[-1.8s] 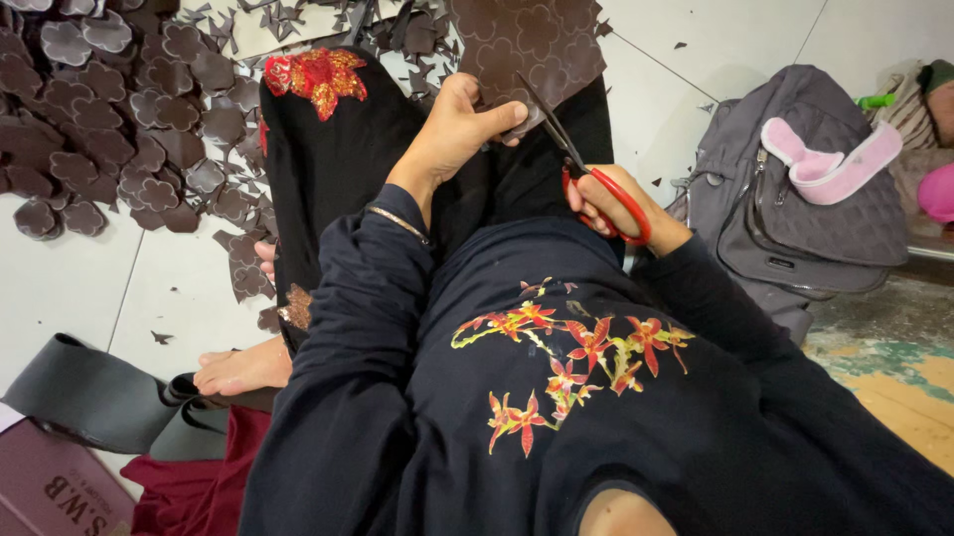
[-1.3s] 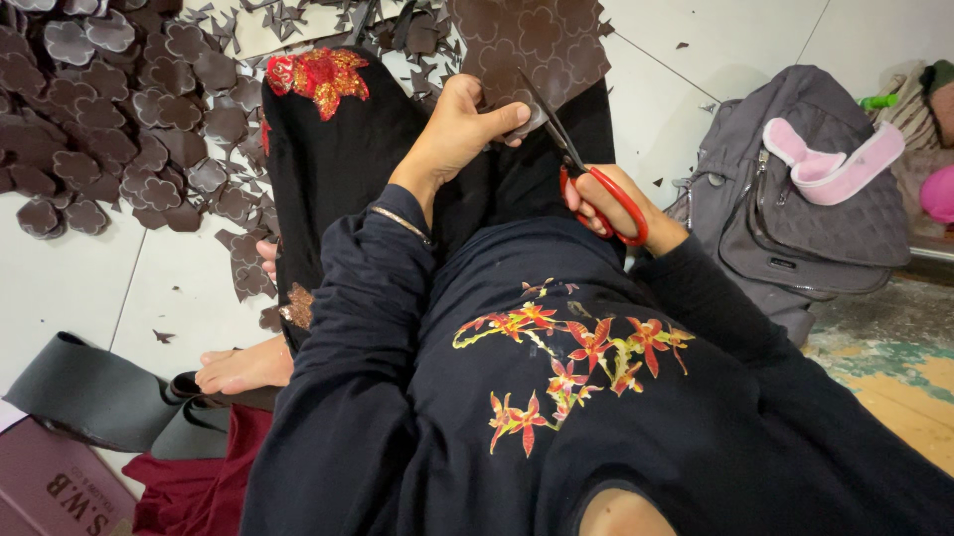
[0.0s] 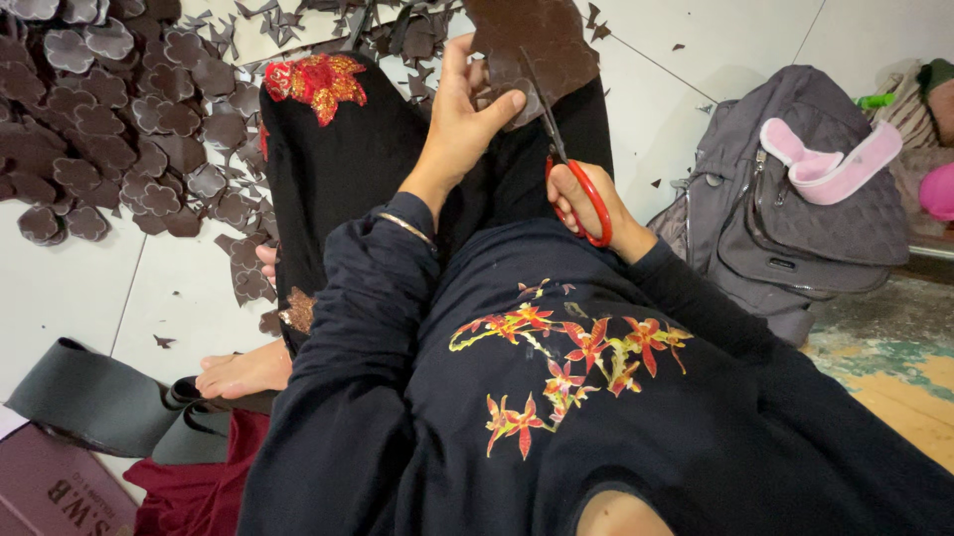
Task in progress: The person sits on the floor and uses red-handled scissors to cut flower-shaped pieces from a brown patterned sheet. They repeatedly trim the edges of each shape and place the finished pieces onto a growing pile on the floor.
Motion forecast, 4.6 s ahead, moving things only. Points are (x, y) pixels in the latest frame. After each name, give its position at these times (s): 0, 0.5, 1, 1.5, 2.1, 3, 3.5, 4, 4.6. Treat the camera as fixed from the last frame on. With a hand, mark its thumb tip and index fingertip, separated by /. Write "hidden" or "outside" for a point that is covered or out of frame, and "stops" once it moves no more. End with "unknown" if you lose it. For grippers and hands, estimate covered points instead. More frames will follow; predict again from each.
red-handled scissors: (563, 158) (582, 177) (586, 167) (583, 163) (574, 167) (587, 167) (586, 172) (581, 177) (576, 170)
brown patterned sheet: (534, 48) (515, 45) (523, 55) (561, 63) (565, 59) (576, 69) (575, 90) (591, 93) (580, 81)
left hand: (527, 90)/(498, 26) (492, 67)/(489, 20) (504, 90)/(504, 37) (509, 99)/(509, 31) (514, 93)/(505, 17) (519, 111)/(518, 32) (525, 132)/(507, 19) (517, 143)/(503, 32) (526, 135)/(504, 21)
right hand: (557, 168)/(557, 199) (588, 200)/(586, 221) (587, 183)/(588, 211) (584, 182)/(581, 209) (573, 185)/(566, 207) (583, 193)/(589, 207) (592, 185)/(587, 214) (587, 187)/(571, 215) (587, 178)/(562, 204)

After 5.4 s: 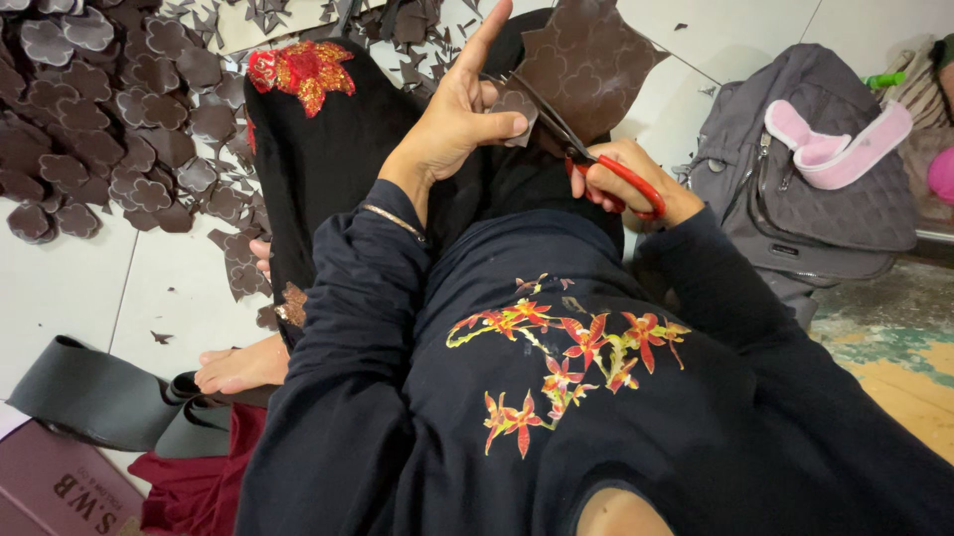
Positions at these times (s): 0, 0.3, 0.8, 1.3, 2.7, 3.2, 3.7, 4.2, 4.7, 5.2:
red-handled scissors: (583, 153) (584, 154) (576, 158) (576, 157) (584, 147) (587, 146) (576, 147) stops
brown patterned sheet: (587, 71) (586, 78) (582, 83) (580, 82) (566, 74) (562, 84) (570, 81) (572, 77) (569, 77) (560, 83)
left hand: (524, 128)/outside (517, 131)/(498, 4) (519, 131)/(497, 7) (521, 131)/outside (512, 126)/(512, 28) (505, 132)/(509, 32) (509, 112)/(511, 37) (516, 98)/(513, 31) (514, 101)/(498, 11) (511, 107)/(501, 4)
right hand: (590, 173)/(590, 195) (581, 179)/(590, 195) (582, 172)/(588, 198) (580, 170)/(589, 197) (585, 167)/(584, 188) (583, 164)/(599, 184) (571, 161)/(584, 188) (569, 160)/(563, 182) (561, 160)/(560, 182) (570, 164)/(583, 186)

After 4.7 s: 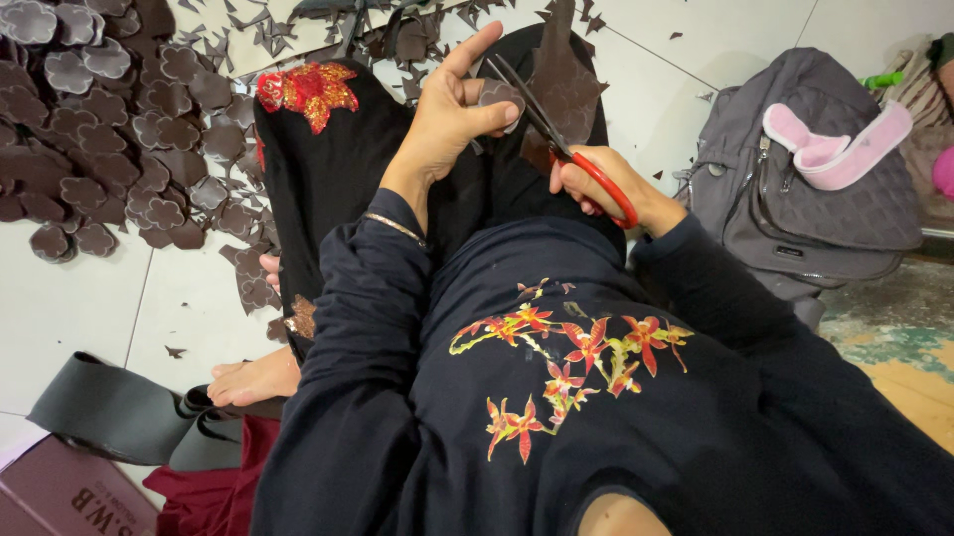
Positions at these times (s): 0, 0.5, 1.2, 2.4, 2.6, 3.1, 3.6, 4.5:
red-handled scissors: (565, 150) (571, 155) (589, 114) (581, 181) (577, 179) (574, 177) (576, 180) (580, 187)
brown flower-shaped piece: hidden hidden (496, 96) (532, 109) (534, 114) (532, 125) (532, 128) (520, 128)
left hand: (513, 113)/(496, 27) (511, 119)/(498, 20) (489, 67)/(487, 33) (519, 130)/(502, 116) (522, 135)/(502, 121) (524, 144)/(505, 133) (525, 146)/(505, 135) (510, 138)/(503, 107)
right hand: (562, 169)/(562, 190) (571, 172)/(585, 194) (568, 138)/(560, 133) (582, 228)/(533, 185) (583, 225)/(535, 186) (597, 233)/(555, 214) (604, 232)/(562, 225) (601, 241)/(543, 205)

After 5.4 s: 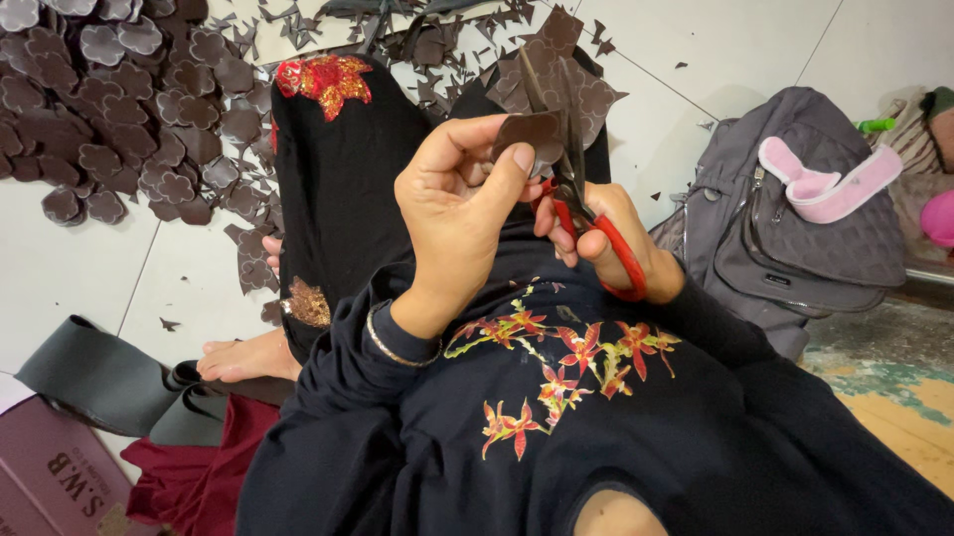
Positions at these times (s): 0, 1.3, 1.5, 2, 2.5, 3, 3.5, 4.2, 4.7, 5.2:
red-handled scissors: (571, 189) (588, 193) (587, 194) (585, 199) (582, 195) (609, 154) (648, 141) (633, 128) (722, 110) (737, 125)
brown patterned sheet: (555, 83) (555, 83) (555, 83) (555, 83) (555, 83) (555, 83) (555, 83) (551, 74) (608, 56) (557, 82)
brown flower-shaped piece: (529, 140) (522, 135) (514, 133) (516, 128) (519, 133) (482, 104) (231, 17) hidden hidden hidden
left hand: (519, 150)/(512, 123) (512, 144)/(493, 107) (508, 139)/(494, 101) (505, 137)/(498, 98) (508, 142)/(504, 109) (455, 118)/(454, 67) (224, 18)/outside (524, 86)/(508, 51) (507, 149)/(529, 105) (528, 154)/(537, 141)
right hand: (597, 245)/(547, 229) (617, 240)/(581, 243) (612, 237)/(584, 245) (639, 236)/(565, 245) (642, 227)/(584, 255) (641, 183)/(562, 194) (673, 156)/(594, 168) (612, 142)/(614, 149) (649, 133)/(672, 130) (652, 154)/(681, 124)

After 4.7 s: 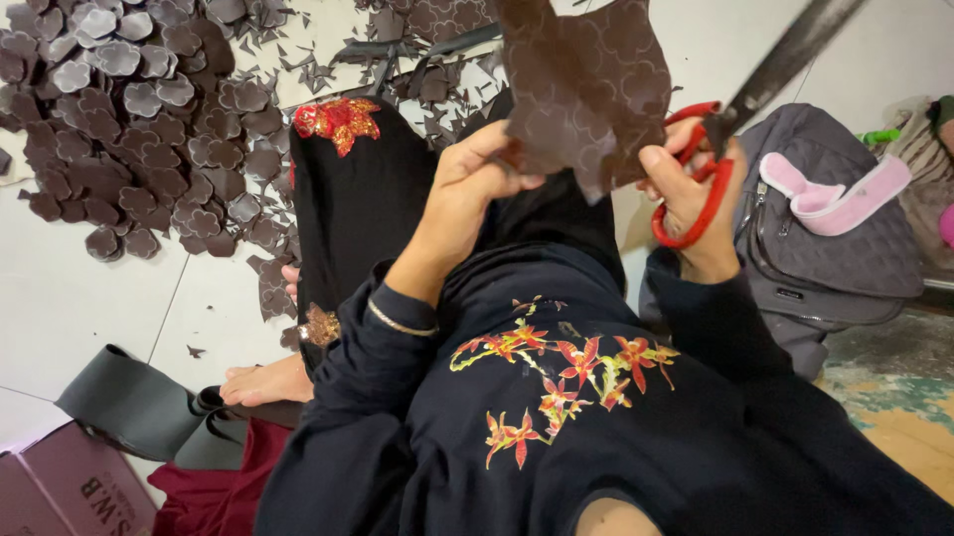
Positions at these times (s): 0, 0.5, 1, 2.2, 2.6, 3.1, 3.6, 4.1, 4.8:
red-handled scissors: (721, 128) (735, 142) (598, 206) (594, 205) (606, 205) (625, 215) (630, 216) (625, 216) (608, 222)
brown patterned sheet: (584, 89) (539, 114) (442, 92) (519, 111) (525, 109) (538, 118) stops
left hand: (512, 174)/(531, 132) (531, 178)/(540, 166) (507, 151)/(518, 141) (549, 178)/(556, 192) (551, 183)/(555, 188) (550, 194)/(549, 167) (543, 206)/(486, 89) (545, 192)/(518, 112) (550, 187)/(528, 102)
right hand: (651, 154)/(673, 150) (653, 173)/(681, 143) (596, 262)/(560, 209) (621, 264)/(575, 230) (638, 264)/(596, 233) (671, 267)/(621, 239) (680, 263)/(621, 239) (663, 267)/(615, 248) (651, 264)/(604, 263)

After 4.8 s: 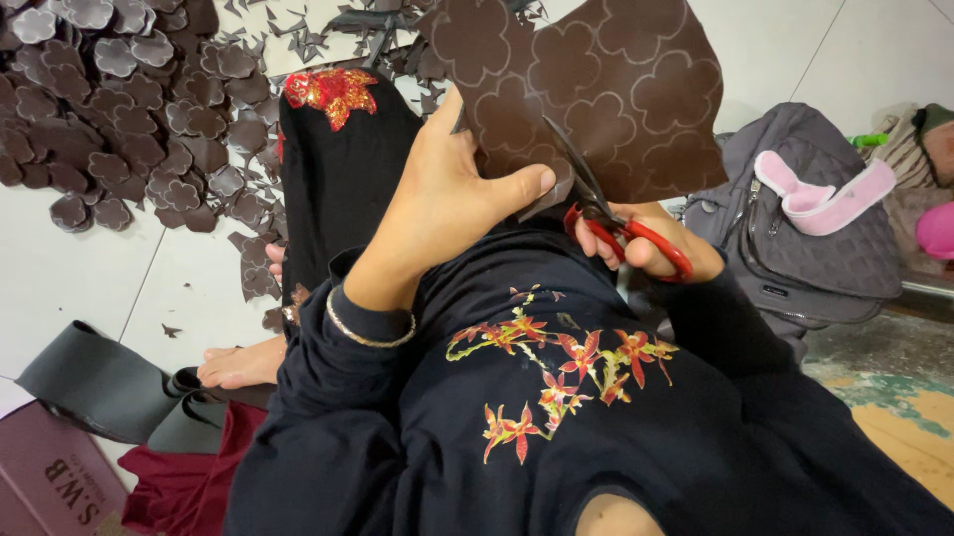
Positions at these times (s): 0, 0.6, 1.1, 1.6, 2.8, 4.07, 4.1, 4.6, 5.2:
red-handled scissors: (604, 213) (589, 208) (588, 200) (587, 209) (608, 224) (655, 232) (652, 230) (628, 230) (612, 245)
brown patterned sheet: (581, 98) (570, 88) (541, 85) (578, 82) (620, 106) (535, 72) (539, 72) (562, 112) (577, 131)
left hand: (550, 175)/(532, 85) (554, 174)/(532, 92) (552, 162)/(512, 66) (551, 150)/(541, 133) (572, 177)/(526, 79) (487, 125)/(424, 31) (490, 128)/(427, 32) (503, 145)/(463, 38) (505, 159)/(503, 59)
right hand: (646, 257)/(596, 254) (636, 261)/(579, 252) (614, 246)/(573, 242) (618, 263)/(557, 245) (625, 278)/(554, 241) (712, 284)/(629, 266) (706, 280)/(627, 260) (662, 280)/(611, 261) (664, 278)/(594, 281)

